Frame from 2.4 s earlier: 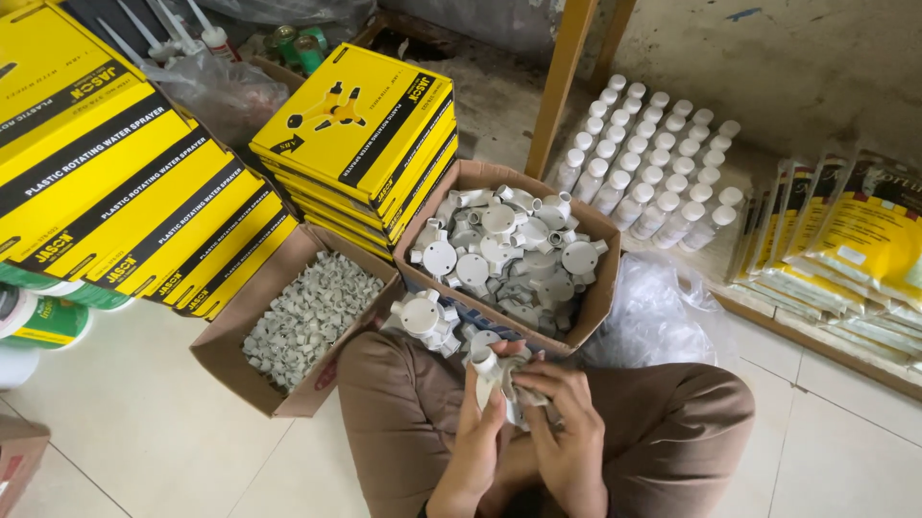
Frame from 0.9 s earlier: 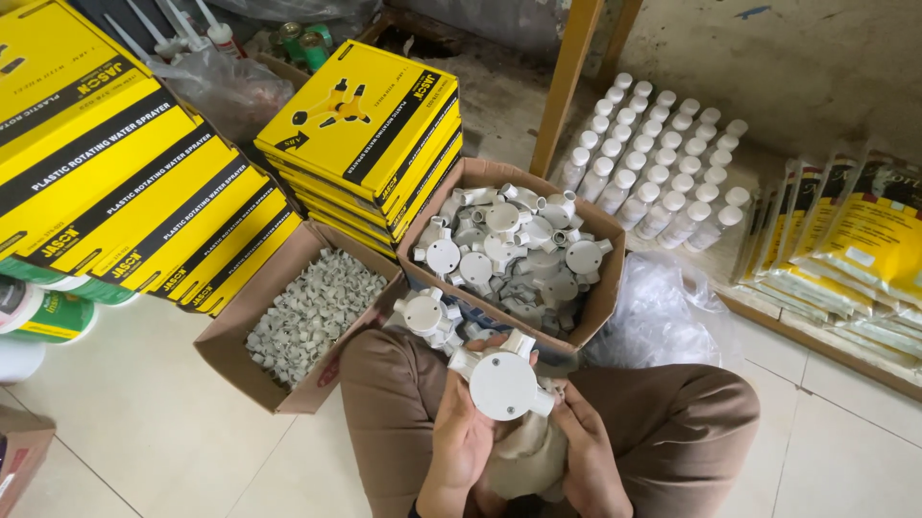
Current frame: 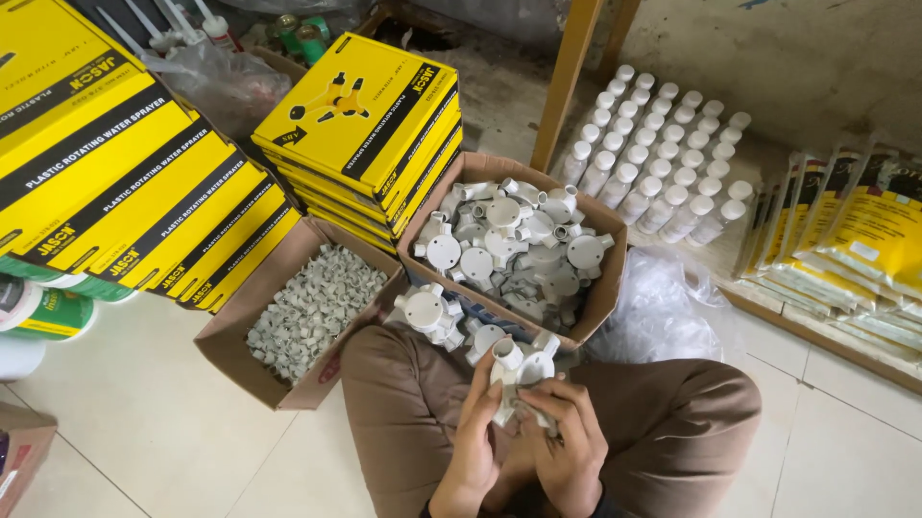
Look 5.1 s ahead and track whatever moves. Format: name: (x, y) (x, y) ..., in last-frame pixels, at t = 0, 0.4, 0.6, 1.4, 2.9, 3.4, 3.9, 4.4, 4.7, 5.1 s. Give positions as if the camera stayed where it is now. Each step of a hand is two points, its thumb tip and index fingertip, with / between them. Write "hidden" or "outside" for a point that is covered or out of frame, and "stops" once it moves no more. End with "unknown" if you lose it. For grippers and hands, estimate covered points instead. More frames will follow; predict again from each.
white round plastic junction box: (519, 377) (511, 386) (506, 383) (516, 393) (510, 383) (517, 390) (513, 389) (506, 386) (526, 397) (521, 388)
grey-beige wiping cloth: (539, 411) (545, 410) (539, 412) (552, 415) (539, 423) (557, 410) (559, 412) (545, 422) (545, 423) (568, 428)
left hand: (498, 388)/(506, 348) (498, 404)/(491, 356) (484, 390)/(483, 355) (497, 405)/(504, 370) (488, 394)/(495, 365) (494, 396)/(509, 372) (489, 393)/(500, 367) (478, 392)/(493, 367) (509, 396)/(524, 379) (510, 418)/(520, 366)
right hand: (531, 405)/(530, 393) (541, 387)/(543, 377) (520, 406)/(524, 393) (537, 391)/(540, 379) (524, 419)/(527, 405) (542, 395)/(545, 384) (548, 398)/(550, 392) (529, 414)/(531, 404) (527, 408)/(536, 397) (571, 388)/(575, 383)

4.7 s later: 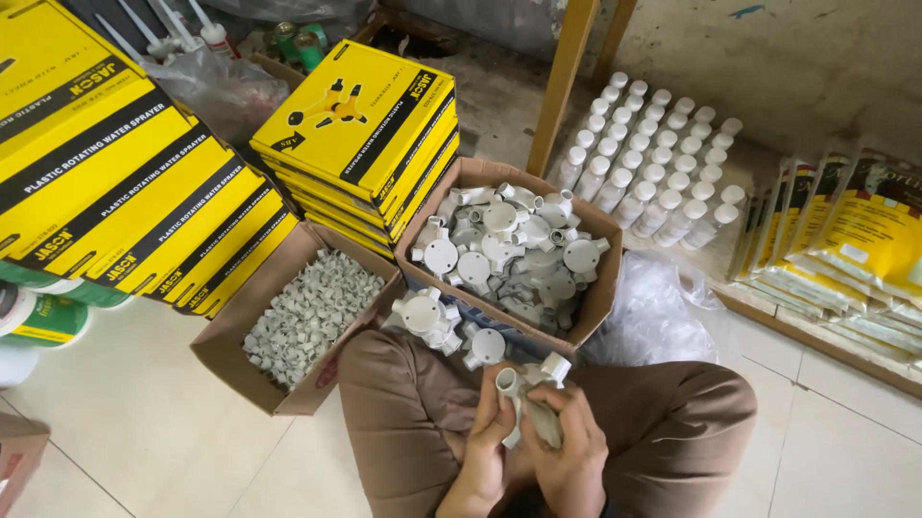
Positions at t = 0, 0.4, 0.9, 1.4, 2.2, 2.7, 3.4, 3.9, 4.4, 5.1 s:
white round plastic junction box: (524, 396) (519, 386) (492, 378) (462, 358) (467, 345) (480, 351) stops
white round plastic junction box: hidden hidden hidden hidden hidden hidden (403, 273) (395, 371) (417, 404) (440, 387)
grey-beige wiping cloth: (543, 422) (566, 426) (541, 430) (494, 399) (513, 396) (485, 306) (431, 304) (411, 372) (467, 411) (468, 413)
left hand: (507, 395)/(522, 378) (509, 417)/(518, 365) (473, 400)/(477, 344) (474, 366)/(440, 329) (476, 353)/(471, 338) (434, 240)/(417, 247) (407, 270)/(393, 251) (379, 394)/(403, 324) (363, 430)/(407, 352) (396, 403)/(429, 333)
right hand: (525, 407)/(534, 396) (568, 387)/(572, 381) (533, 405)/(529, 395) (495, 363)/(490, 367) (501, 356)/(510, 371) (448, 246)/(453, 239) (417, 298)/(409, 264) (403, 379)/(394, 342) (469, 404)/(451, 388) (475, 385)/(450, 373)

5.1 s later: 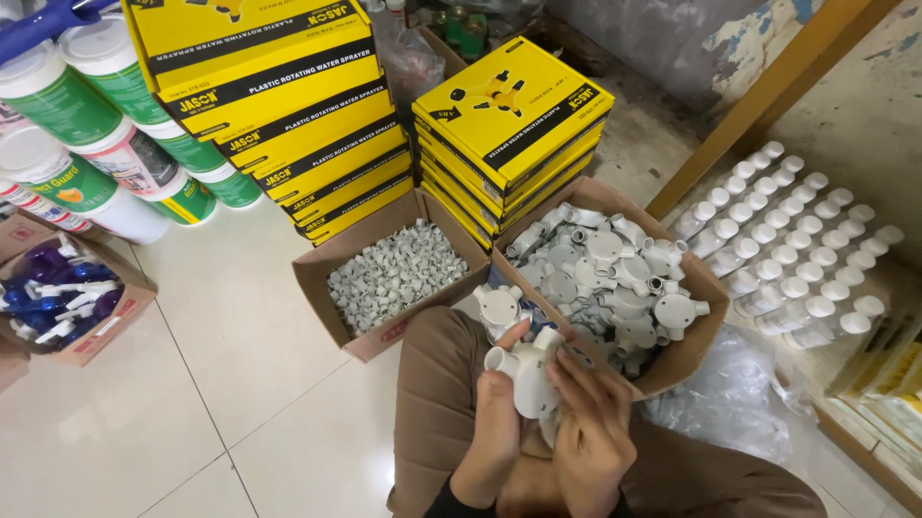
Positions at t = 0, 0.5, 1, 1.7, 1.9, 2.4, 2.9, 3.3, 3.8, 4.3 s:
white round plastic junction box: (529, 377) (513, 375) (504, 371) (499, 375) (526, 386) (508, 383) (512, 374) (522, 392) (513, 396) (510, 384)
grey-beige wiping cloth: (558, 410) (554, 378) (516, 395) (529, 394) (551, 366) (541, 389) (508, 393) (537, 367) (549, 396) (526, 409)
left hand: (491, 375)/(528, 325) (467, 364)/(511, 321) (449, 358)/(492, 320) (449, 362)/(489, 321) (487, 378)/(531, 337) (460, 371)/(504, 333) (458, 359)/(499, 325) (479, 375)/(519, 333) (462, 384)/(512, 353) (460, 373)/(507, 342)
right hand: (571, 387)/(552, 367) (562, 397)/(542, 380) (514, 426)/(501, 404) (517, 414)/(527, 397) (552, 389)/(556, 374) (534, 402)/(549, 386) (507, 417)/(513, 394) (537, 390)/(540, 375) (556, 395)/(563, 380) (532, 421)/(527, 407)

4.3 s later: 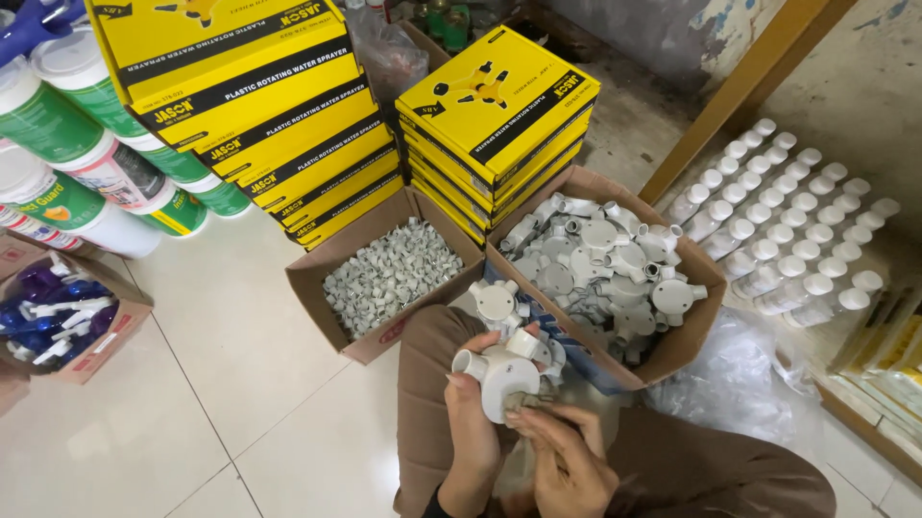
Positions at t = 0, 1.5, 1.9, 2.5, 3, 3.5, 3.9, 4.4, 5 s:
white round plastic junction box: (506, 383) (522, 389) (556, 380) (564, 370) (561, 370) (562, 371) (533, 350) (561, 364) (558, 363)
grey-beige wiping cloth: (523, 407) (537, 416) (582, 426) (593, 368) (581, 413) (581, 418) (534, 394) (550, 386) (545, 394)
left hand: (453, 374)/(501, 340) (469, 369)/(517, 332) (541, 403)/(529, 318) (557, 396)/(554, 337) (544, 385)/(548, 369) (535, 376)/(544, 363) (501, 361)/(502, 341) (526, 371)/(533, 353) (526, 367)/(528, 350)
right hand: (530, 418)/(523, 406) (532, 435)/(529, 422) (589, 411)/(611, 393) (594, 382)/(596, 367) (593, 378)/(597, 364) (601, 372)/(602, 361) (537, 406)/(534, 394) (553, 401)/(547, 388) (549, 405)/(542, 394)

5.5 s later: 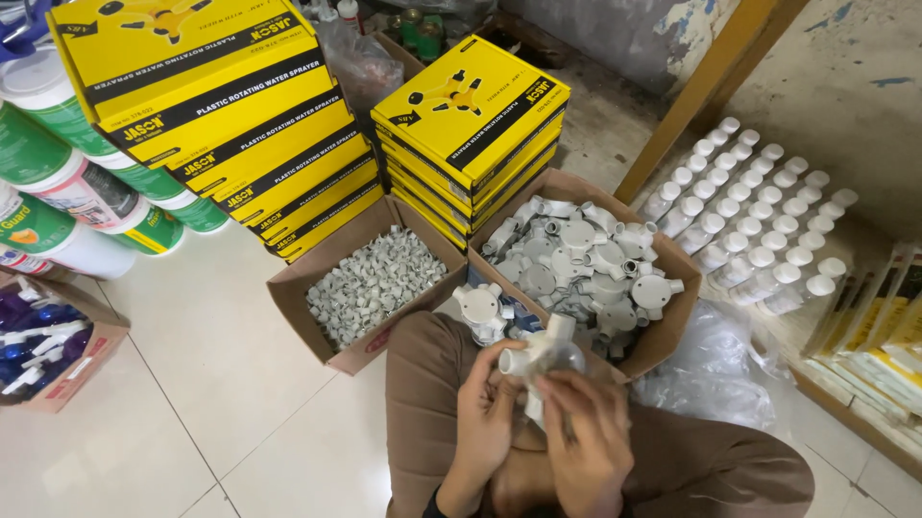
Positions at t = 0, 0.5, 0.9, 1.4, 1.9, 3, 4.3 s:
white round plastic junction box: (545, 364) (552, 377) (538, 367) (537, 371) (532, 370) (533, 368) (514, 376)
grey-beige wiping cloth: (545, 374) (573, 378) (553, 436) (560, 425) (553, 410) (560, 415) (520, 408)
left hand: (522, 369)/(526, 349) (528, 378)/(537, 363) (508, 371)/(516, 353) (504, 377)/(514, 362) (497, 384)/(510, 366) (493, 382)/(506, 363) (512, 391)/(490, 330)
right hand: (541, 392)/(546, 379) (577, 374)/(580, 364) (563, 384)/(566, 376) (556, 389)/(561, 381) (558, 390)/(560, 373) (556, 390)/(556, 375) (516, 409)/(513, 402)

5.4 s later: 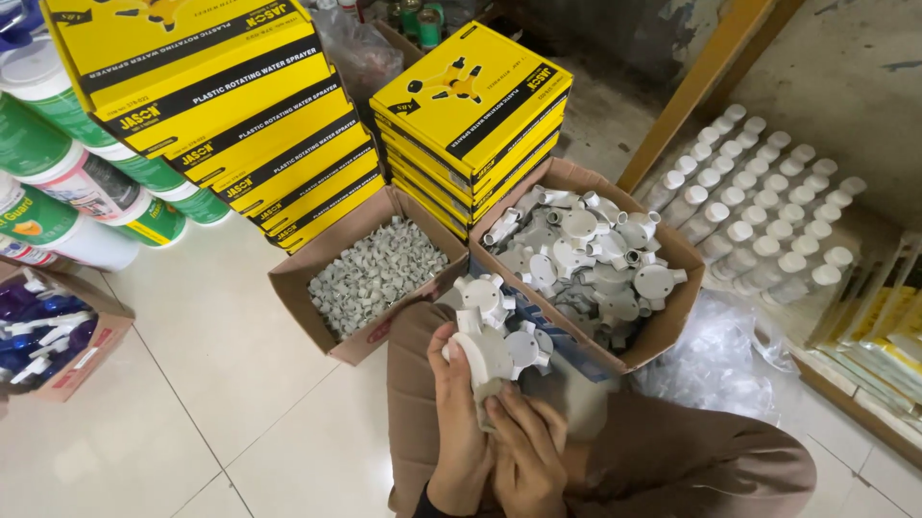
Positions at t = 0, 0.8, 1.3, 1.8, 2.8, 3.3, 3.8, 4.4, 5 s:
white round plastic junction box: (483, 357) (491, 377) (474, 373) (475, 398) (530, 377) (575, 372) (590, 381) (554, 376) (567, 399)
grey-beige wiping cloth: (491, 400) (519, 377) (489, 425) (497, 402) (535, 404) (597, 408) (627, 387) (621, 387) (568, 475)
left hand: (450, 347)/(457, 330) (470, 364)/(477, 351) (445, 343)/(472, 340) (427, 390)/(480, 329) (494, 362)/(528, 344) (581, 391)/(574, 340) (592, 390)/(585, 361) (534, 383)/(518, 336) (555, 412)/(551, 384)
right hand: (502, 425)/(491, 401) (537, 376)/(511, 367) (503, 425)/(492, 422) (506, 422)/(497, 404) (537, 412)/(542, 402) (587, 404)/(602, 395) (635, 374)/(639, 360) (650, 354)/(638, 344) (576, 417)/(578, 448)

